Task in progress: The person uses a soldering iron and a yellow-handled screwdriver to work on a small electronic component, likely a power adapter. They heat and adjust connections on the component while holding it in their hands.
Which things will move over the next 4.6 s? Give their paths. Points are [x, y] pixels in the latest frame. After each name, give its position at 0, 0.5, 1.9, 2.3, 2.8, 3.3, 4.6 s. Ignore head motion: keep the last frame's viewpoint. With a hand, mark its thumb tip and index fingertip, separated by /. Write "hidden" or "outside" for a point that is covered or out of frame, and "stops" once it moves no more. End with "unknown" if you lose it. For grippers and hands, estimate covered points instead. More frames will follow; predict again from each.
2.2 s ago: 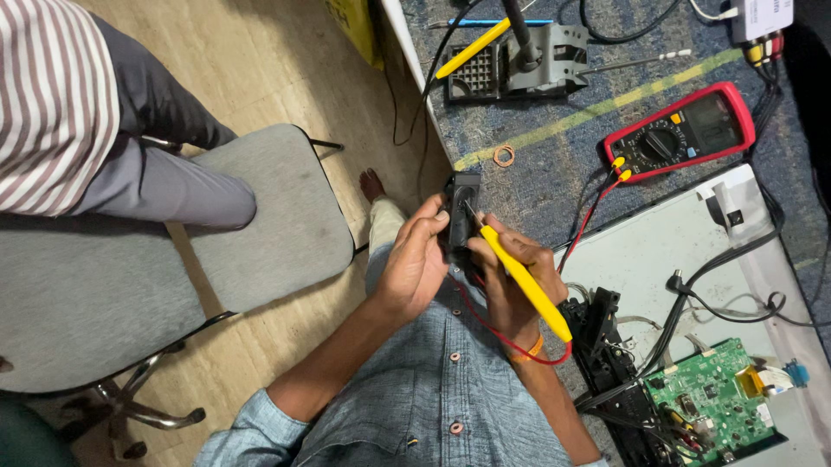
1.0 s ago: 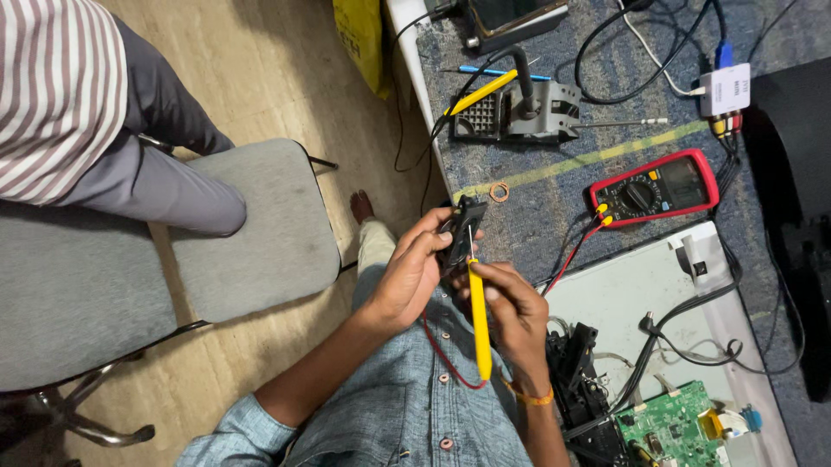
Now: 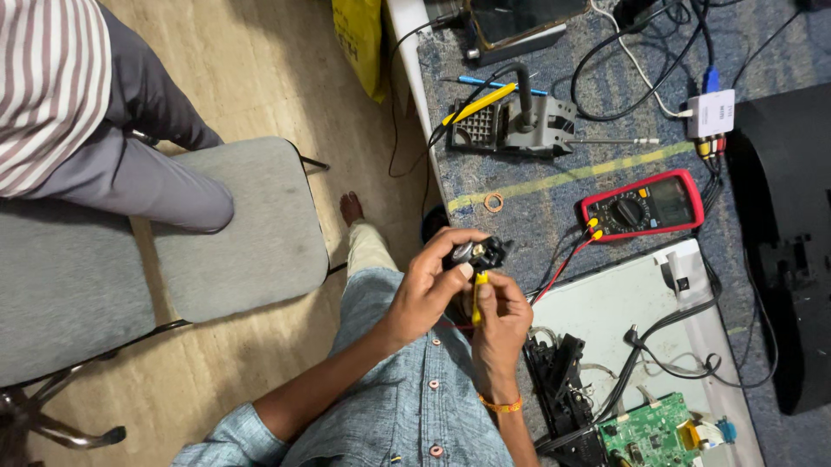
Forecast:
small black rectangular speaker: [478, 256] [460, 247] [450, 240] [457, 243] [462, 250] stops
yellow multimeter probe with red lead: [479, 296] [470, 304] [498, 320] [522, 316] [518, 333] [500, 325] [496, 318]
left hand: [468, 268]/[482, 240] [446, 247]/[467, 228] [434, 231]/[466, 224] [438, 234]/[470, 231] [443, 239]/[473, 241] [442, 242]/[475, 240] [438, 241]/[466, 238]
right hand: [484, 285]/[479, 279] [471, 277]/[464, 277] [518, 289]/[513, 280] [533, 304]/[542, 264] [498, 300]/[510, 285] [478, 286]/[490, 283] [475, 281]/[488, 281]

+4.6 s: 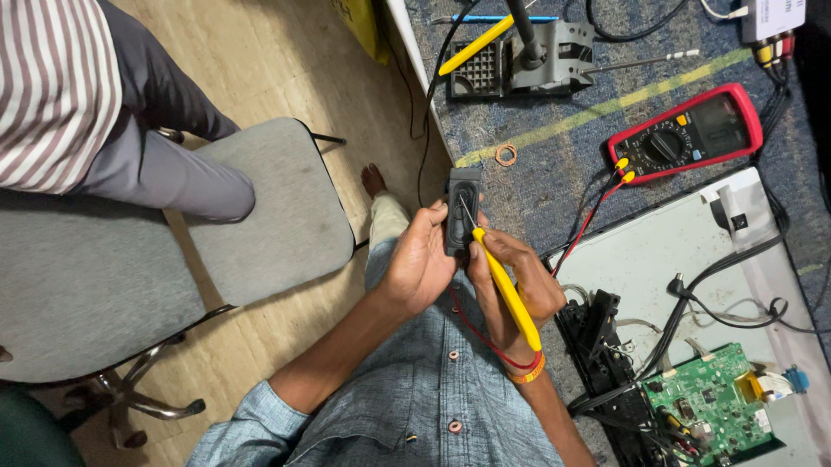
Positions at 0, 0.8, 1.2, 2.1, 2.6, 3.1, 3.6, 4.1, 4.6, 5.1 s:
yellow multimeter probe with red lead: [504, 283] [498, 291] [501, 294] [496, 294] [497, 294] [497, 294] [501, 296] [501, 293] [498, 295] [484, 295]
right hand: [478, 245]/[492, 244] [473, 251]/[489, 251] [475, 250]/[492, 251] [472, 254]/[487, 253] [471, 252]/[489, 253] [472, 252]/[487, 252] [473, 254]/[490, 254] [474, 253]/[488, 253] [472, 254]/[489, 255] [464, 265]/[468, 256]

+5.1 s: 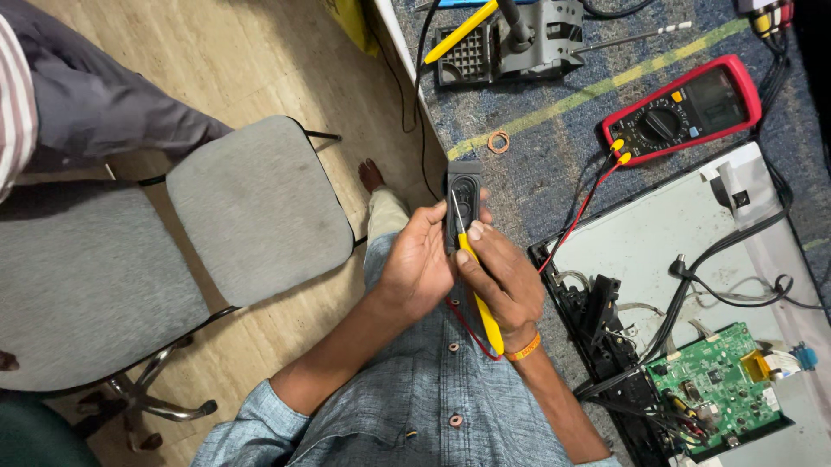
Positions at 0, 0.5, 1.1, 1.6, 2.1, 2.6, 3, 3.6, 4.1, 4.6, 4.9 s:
small black rectangular speaker: [464, 206] [469, 214] [474, 212] [483, 212] [477, 216] [478, 227] [477, 226] stops
yellow multimeter probe with red lead: [479, 289] [534, 252] [530, 242] [530, 247] [523, 240] [522, 247] [520, 245] [516, 236] [502, 254] [509, 237] [512, 243]
left hand: [441, 204]/[478, 195] [447, 214]/[469, 190] [457, 221]/[481, 194] [464, 230]/[480, 198] [458, 225]/[481, 200] [457, 228]/[486, 210] [456, 227]/[478, 210] [452, 222]/[479, 212] [448, 219]/[473, 204] [451, 225]/[476, 212] [459, 241]/[469, 215]
right hand: [458, 260]/[461, 250] [493, 229]/[509, 224] [481, 227]/[513, 224] [482, 226]/[522, 236] [484, 223]/[515, 232] [482, 226]/[513, 240] [483, 221]/[510, 234] [480, 219]/[505, 228] [469, 225]/[492, 238] [478, 222]/[501, 228] [479, 221]/[505, 235]

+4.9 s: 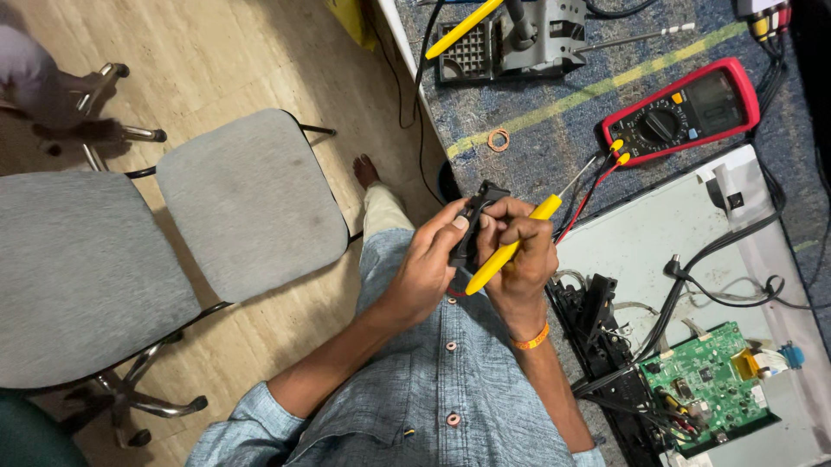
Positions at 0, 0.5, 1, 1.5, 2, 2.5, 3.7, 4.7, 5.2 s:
yellow multimeter probe with red lead: [517, 240] [526, 245] [523, 237] [524, 242] [506, 272] [518, 278] [525, 301] [545, 260] [548, 259]
left hand: [463, 237]/[474, 211] [467, 226]/[491, 209] [462, 218]/[487, 203] [458, 217]/[487, 203] [457, 219]/[480, 212] [459, 220]/[480, 218] [451, 210]/[478, 201] [485, 224]/[479, 197] [484, 224]/[474, 196]
right hand: [484, 217]/[510, 231] [492, 218]/[519, 240] [495, 212]/[517, 231] [488, 218]/[516, 233] [474, 237]/[498, 260] [482, 239]/[506, 266] [504, 269]/[513, 260] [544, 248]/[532, 238] [542, 244]/[534, 234]

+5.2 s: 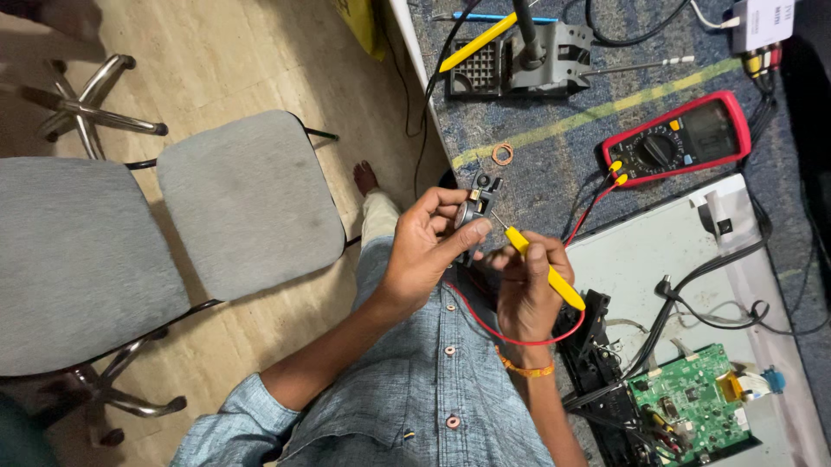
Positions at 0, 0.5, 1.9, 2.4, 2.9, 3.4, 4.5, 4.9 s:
small black rectangular speaker: [475, 211] [463, 210] [466, 220] [463, 220] [462, 215] [456, 213] [468, 218] [463, 226]
yellow multimeter probe with red lead: [540, 265] [558, 273] [498, 292] [508, 294] [500, 284] [567, 280] [570, 150] [570, 150]
left hand: [482, 227]/[473, 199] [452, 206]/[469, 194] [449, 213]/[475, 206] [445, 213]/[471, 203] [446, 211]/[471, 203] [438, 200]/[473, 199] [451, 217]/[457, 191] [452, 219]/[450, 201]
right hand: [535, 250]/[528, 240] [557, 254]/[551, 241] [479, 253]/[489, 250] [481, 252]/[494, 249] [476, 251]/[488, 243] [548, 241]/[560, 239] [466, 252]/[487, 198] [459, 263]/[482, 211]

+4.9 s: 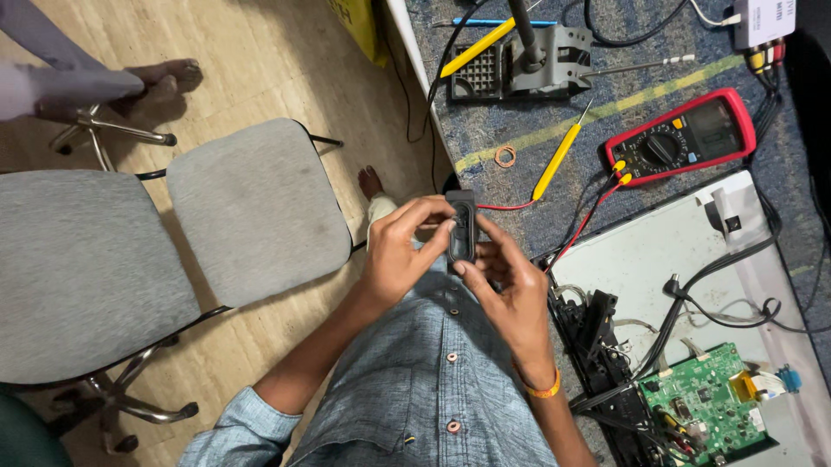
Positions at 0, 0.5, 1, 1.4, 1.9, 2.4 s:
small black rectangular speaker: [461, 231] [462, 231] [460, 236] [478, 186] [490, 182] [489, 170]
left hand: [450, 224]/[448, 207] [449, 220]/[451, 208] [451, 231]/[445, 219] [466, 181]/[459, 172] [483, 173]/[476, 168] [486, 167]/[476, 165]
right hand: [458, 268]/[479, 216] [461, 265]/[478, 220] [459, 268]/[474, 228] [496, 185]/[497, 169] outside [493, 19]/[517, 18]

